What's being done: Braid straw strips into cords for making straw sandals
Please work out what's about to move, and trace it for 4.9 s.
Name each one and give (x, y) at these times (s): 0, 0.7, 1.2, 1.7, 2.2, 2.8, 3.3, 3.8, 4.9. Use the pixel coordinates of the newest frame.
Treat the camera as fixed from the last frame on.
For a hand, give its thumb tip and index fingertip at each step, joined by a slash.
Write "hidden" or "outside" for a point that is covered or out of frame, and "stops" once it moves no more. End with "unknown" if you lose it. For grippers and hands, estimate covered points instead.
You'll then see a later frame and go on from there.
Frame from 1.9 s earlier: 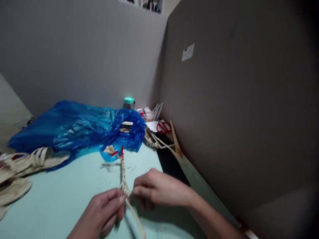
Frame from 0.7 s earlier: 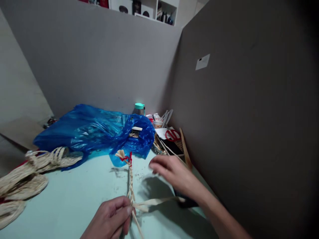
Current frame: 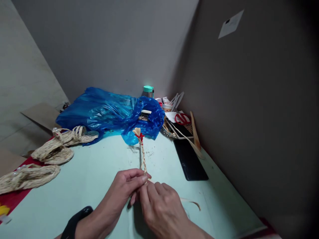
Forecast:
thin straw strip: (188, 140) (188, 140) (188, 140) (188, 140) (188, 140) (188, 140) (180, 131) (186, 157) (152, 183)
left hand: (150, 174)/(150, 184) (152, 177)/(146, 173) (151, 188)/(148, 197) (149, 173)/(147, 175) (154, 178)/(149, 173) unknown
right hand: (145, 200)/(142, 199) (148, 175)/(156, 190) (149, 176)/(154, 193) (150, 179)/(153, 195) (153, 181)/(151, 186) (147, 187)/(148, 176) (182, 130)/(181, 130) (173, 136)/(170, 141) (156, 184)/(154, 192)

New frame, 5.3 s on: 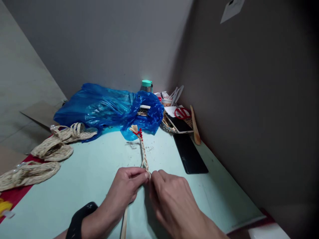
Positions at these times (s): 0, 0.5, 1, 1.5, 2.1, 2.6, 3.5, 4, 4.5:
left hand: (151, 173)/(149, 182) (152, 176)/(150, 179) (152, 177)/(152, 177) (148, 176)/(148, 175) (153, 188)/(153, 199) (152, 168)/(153, 169) unknown
right hand: (156, 187)/(153, 189) (144, 190)/(143, 188) (147, 173)/(146, 183) (150, 175)/(157, 190) (149, 176)/(157, 189) (149, 172)/(149, 190) unknown

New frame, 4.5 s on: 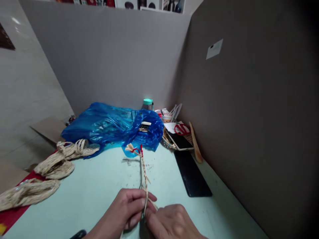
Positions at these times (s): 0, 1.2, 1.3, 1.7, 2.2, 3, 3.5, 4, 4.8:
braided straw cord with red tie: (145, 174) (145, 175) (145, 175) (145, 176) (145, 179) (145, 177) (144, 178) (145, 179) (148, 180)
left hand: (152, 196)/(156, 201) (150, 207)/(151, 196) (149, 207)/(150, 202) (155, 220)/(149, 237) (151, 204)/(149, 217) (151, 205)/(149, 226) (152, 201)/(156, 218) (157, 208)/(161, 209) (150, 219)/(152, 231)
right hand: (152, 221)/(146, 223) (150, 202)/(151, 216) (149, 201)/(152, 217) (151, 203)/(155, 222) (149, 205)/(148, 217) (156, 213)/(157, 223) (152, 237)/(145, 230) (151, 203)/(150, 202) (155, 207)/(157, 223)

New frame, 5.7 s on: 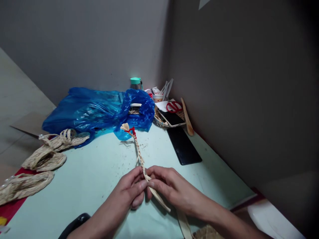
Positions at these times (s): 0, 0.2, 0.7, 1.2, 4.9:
wide dried corn husk: (187, 119) (187, 119) (187, 119) (187, 119) (169, 162)
left hand: (152, 178)/(153, 178) (152, 179)/(149, 182) (151, 181)/(151, 187) (152, 182)/(150, 181) (152, 183)/(152, 184)
right hand: (151, 181)/(145, 188) (153, 182)/(148, 182) (151, 201)/(144, 204) (150, 179)/(146, 183) (153, 151)/(160, 155)

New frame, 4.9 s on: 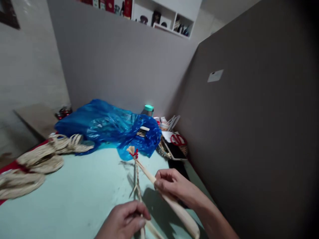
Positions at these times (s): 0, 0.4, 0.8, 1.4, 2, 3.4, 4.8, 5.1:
braided straw cord with red tie: (138, 185) (136, 175) (135, 181) (135, 180) (137, 183) (136, 180) (135, 178) (133, 181)
wide dried corn husk: (168, 198) (155, 218) (155, 226) (158, 224) (155, 225) (152, 221) (149, 223) (141, 205)
left hand: (149, 219)/(147, 221) (148, 217)/(146, 219) (151, 207)/(152, 213) (147, 212)/(145, 217) (149, 210)/(144, 222) (150, 210)/(150, 209) (145, 210)/(148, 204) (141, 205)/(145, 205)
right hand: (157, 181)/(161, 188) (146, 218)/(158, 212) (143, 228)/(158, 222) (149, 207)/(158, 212) (146, 222)/(154, 221) (147, 216)/(154, 210) (144, 213)/(147, 214) (143, 210)/(144, 210)

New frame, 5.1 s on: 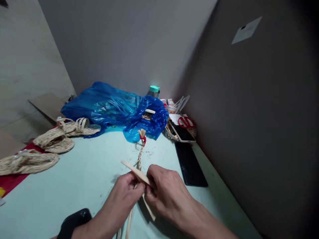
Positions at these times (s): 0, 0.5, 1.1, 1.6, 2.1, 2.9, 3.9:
braided straw cord with red tie: (140, 161) (140, 162) (141, 163) (142, 163) (143, 162) (146, 161) (147, 167)
wide dried corn husk: (148, 183) (154, 168) (212, 114) (195, 138) stops
narrow corn husk strip: hidden hidden (151, 205) (145, 197) (142, 196) (153, 196) (156, 199)
right hand: (150, 187)/(152, 187) (162, 176)/(160, 176) (210, 113)/(208, 114) (145, 190)/(140, 192) (145, 188)/(143, 189) (158, 199)/(160, 205) (157, 201)/(156, 209)

